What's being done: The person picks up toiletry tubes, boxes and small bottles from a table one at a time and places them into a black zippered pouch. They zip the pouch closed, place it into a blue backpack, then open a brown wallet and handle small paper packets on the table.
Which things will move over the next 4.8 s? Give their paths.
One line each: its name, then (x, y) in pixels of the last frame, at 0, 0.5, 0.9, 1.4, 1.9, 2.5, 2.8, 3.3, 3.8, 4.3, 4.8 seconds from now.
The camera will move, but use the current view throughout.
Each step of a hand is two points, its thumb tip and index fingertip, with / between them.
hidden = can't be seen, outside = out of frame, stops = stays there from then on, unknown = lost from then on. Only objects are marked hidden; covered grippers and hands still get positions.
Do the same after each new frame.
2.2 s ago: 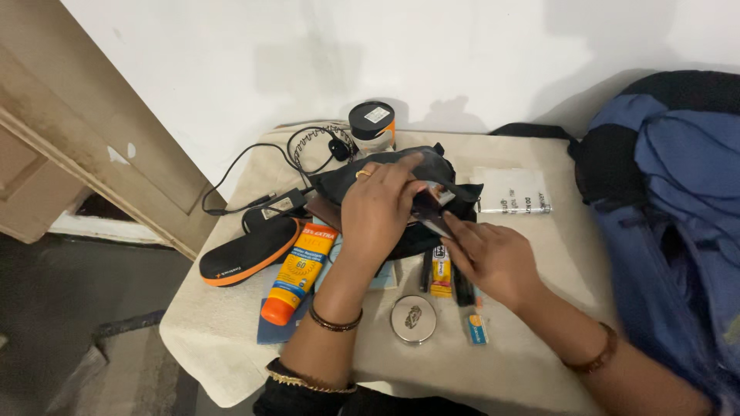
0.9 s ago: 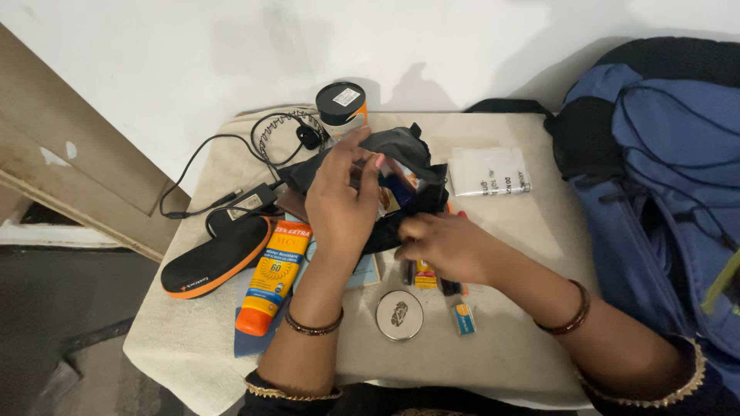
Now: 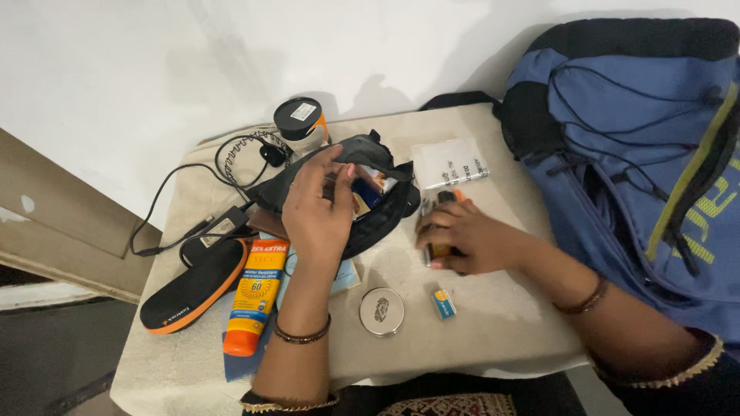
black zippered pouch: (345, 191) (347, 188) (351, 187) (344, 195) (328, 193) (332, 194) (337, 190) (333, 189) (350, 197) (347, 195) (339, 200)
white plastic packet with black print: (451, 164) (451, 164) (448, 162) (444, 142) (358, 209) hidden hidden hidden hidden hidden hidden
bunch of pens and a yellow glue tube: (445, 229) (464, 233) stops
slim silver tube: (424, 229) (439, 234) stops
left hand: (351, 166)/(339, 148) (359, 170)/(350, 153) (357, 186)/(352, 171) (315, 174)/(309, 174) (336, 165)/(324, 142) (338, 172)/(332, 156) (357, 181)/(354, 166) (356, 184)/(353, 171) (357, 190)/(357, 178) (340, 182)/(339, 173) (341, 185)/(340, 175)
right hand: (437, 271)/(423, 251) (449, 162)/(447, 150) (437, 161)/(480, 129) (442, 129)/(460, 114) (373, 206)/(367, 188) (299, 241)/(282, 210) (282, 192)/(268, 188) (395, 226)/(381, 197) (526, 219)/(547, 211) (518, 211)/(545, 215) (523, 210)/(531, 194)

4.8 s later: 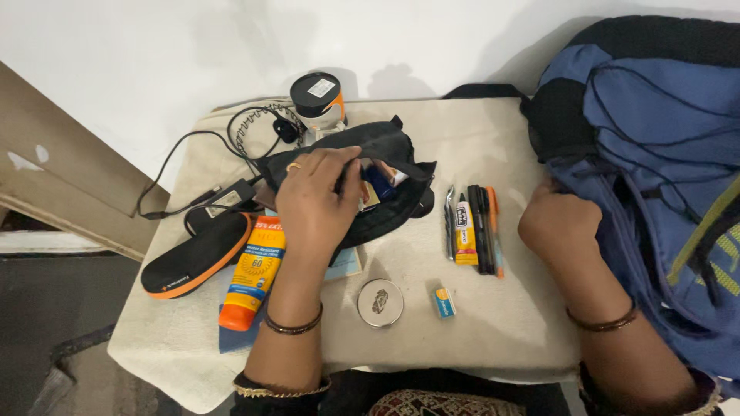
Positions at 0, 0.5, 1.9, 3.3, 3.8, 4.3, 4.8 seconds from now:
black zippered pouch: (353, 179) (356, 176) (357, 182) (341, 171) (354, 181) (349, 178) (338, 167)
small blue and yellow box: (444, 303) (444, 303) (444, 303) (444, 303) (444, 303) (432, 278) hidden
left hand: (357, 163)/(357, 153) (365, 169)/(364, 159) (360, 165)/(360, 159) (343, 154)/(338, 131) (354, 190)/(354, 173) (357, 161)/(353, 153) (348, 149)/(340, 139)
right hand: (541, 210)/(552, 195) (532, 217)/(558, 185) (549, 241)/(531, 216) (368, 189)/(372, 185) (418, 265)/(442, 244) (437, 278)/(435, 263) (363, 169)/(364, 157)

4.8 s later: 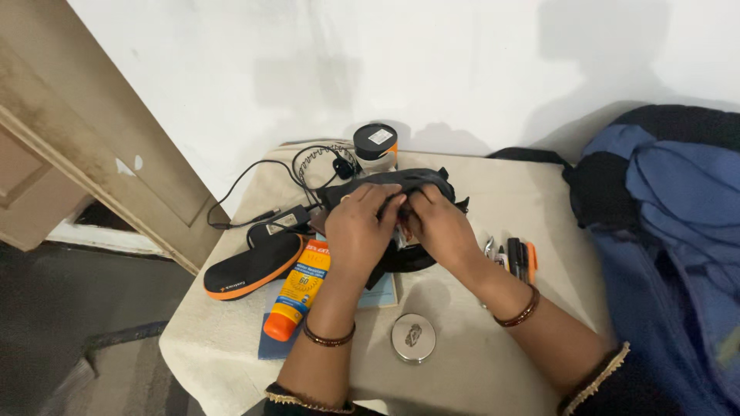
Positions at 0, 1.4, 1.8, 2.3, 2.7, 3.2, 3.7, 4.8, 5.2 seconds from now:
black zippered pouch: (391, 210) (399, 210) (401, 216) (400, 211) (401, 205) (408, 206) (403, 212) (404, 211) (397, 206)
slim silver tube: (488, 250) (488, 250) (488, 250) (488, 250) (488, 250) (488, 250) (488, 250) (484, 205) (410, 216)
round silver tin: (413, 337) (413, 337) (408, 335) (403, 222) hidden hidden hidden hidden hidden
left hand: (402, 196)/(396, 187) (398, 195)/(391, 163) (397, 194)/(390, 162) (399, 191)/(393, 162) (402, 191)/(394, 162) (396, 188)/(392, 160) (411, 208)/(409, 186) (392, 183)/(389, 163) (391, 183)/(388, 163)
right hand: (410, 215)/(412, 205) (402, 273)/(417, 265) (428, 359)/(406, 322) (390, 230)/(391, 195) (396, 239)/(399, 229) (377, 261)/(371, 229) (478, 236)/(506, 232) (490, 224)/(499, 209) (411, 227)/(422, 221)

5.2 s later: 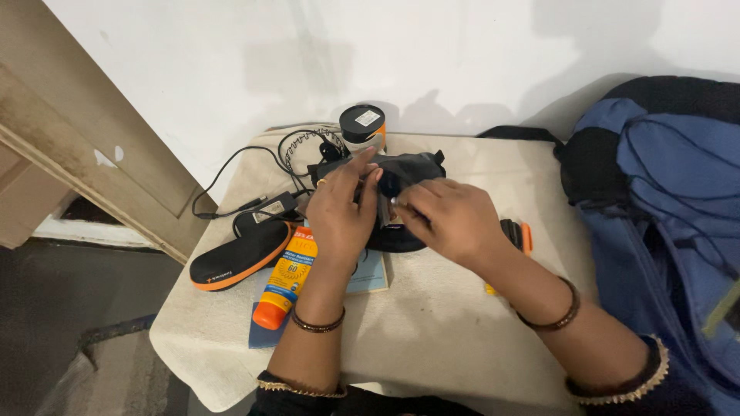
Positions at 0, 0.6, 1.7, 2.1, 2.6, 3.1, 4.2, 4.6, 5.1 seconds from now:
small clear packet with green label: hidden hidden (410, 238) (410, 238) (410, 238) hidden (488, 268) stops
small metal nail clipper: hidden hidden (428, 228) (432, 231) (419, 233) (411, 246) hidden hidden (517, 256)
left hand: (378, 171)/(374, 150) (389, 177)/(385, 155) (378, 169)/(371, 151) (382, 171)/(376, 152) (381, 173)/(375, 153) (386, 178)/(384, 162) (477, 262)/(485, 240) (474, 257)/(477, 230) (479, 265)/(486, 244)
right hand: (400, 214)/(410, 208) (432, 206)/(424, 196) (444, 221)/(428, 215) (443, 227)/(426, 228) (417, 243)/(418, 233) (410, 251)/(415, 242) (518, 282)/(512, 265) (508, 275)/(502, 237) (504, 273)/(491, 240)

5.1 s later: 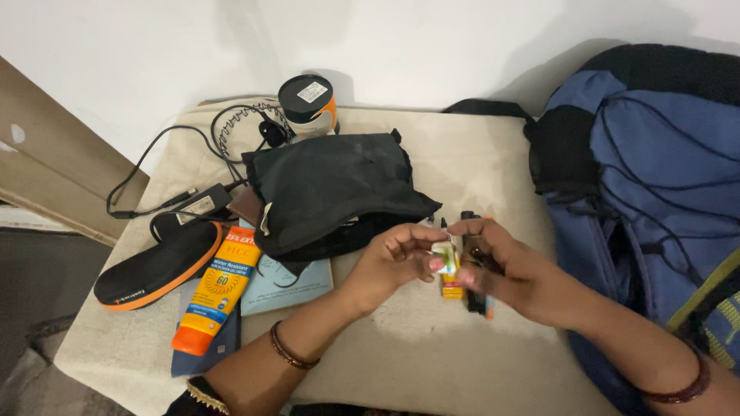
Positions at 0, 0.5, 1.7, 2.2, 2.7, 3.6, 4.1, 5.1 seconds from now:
small clear packet with green label: (444, 257) (433, 247) (441, 261) (440, 263) (438, 260) (430, 272) (433, 260) (440, 273)
small metal nail clipper: (476, 254) (477, 249) (449, 257) (449, 260) (447, 256) (449, 269) (448, 263) (453, 285)
left hand: (437, 263)/(446, 238) (425, 249)/(433, 226) (437, 271)/(441, 238) (439, 271)/(446, 239) (436, 269)/(437, 213) (432, 270)/(423, 197) (427, 257)/(414, 194) (433, 281)/(440, 218)
right hand: (461, 275)/(450, 235) (480, 249)/(462, 219) (469, 265)/(456, 250) (470, 264)/(460, 252) (470, 269)/(445, 247) (478, 279)/(478, 275) (479, 279)/(484, 271) (481, 285)/(477, 273)

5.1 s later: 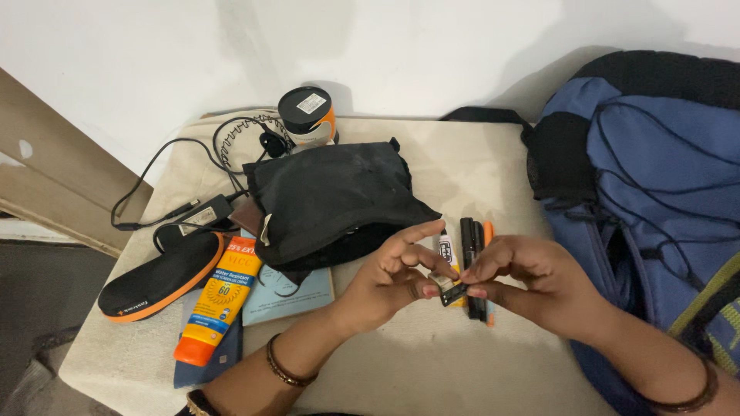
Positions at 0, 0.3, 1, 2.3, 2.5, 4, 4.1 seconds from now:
small clear packet with green label: (442, 281) (443, 284) (429, 268) (454, 246) (458, 231) hidden hidden
left hand: (434, 289)/(441, 226) (435, 290)/(444, 239) (418, 268)/(417, 233) (388, 221)/(388, 196) (368, 207)/(379, 186) (289, 228)/(353, 185) (289, 227)/(355, 186)
right hand: (483, 293)/(479, 281) (485, 301)/(489, 292) (475, 303)/(476, 298) (480, 255)/(467, 241) (474, 237)/(467, 225) (349, 237)/(346, 227) (346, 236)/(344, 229)

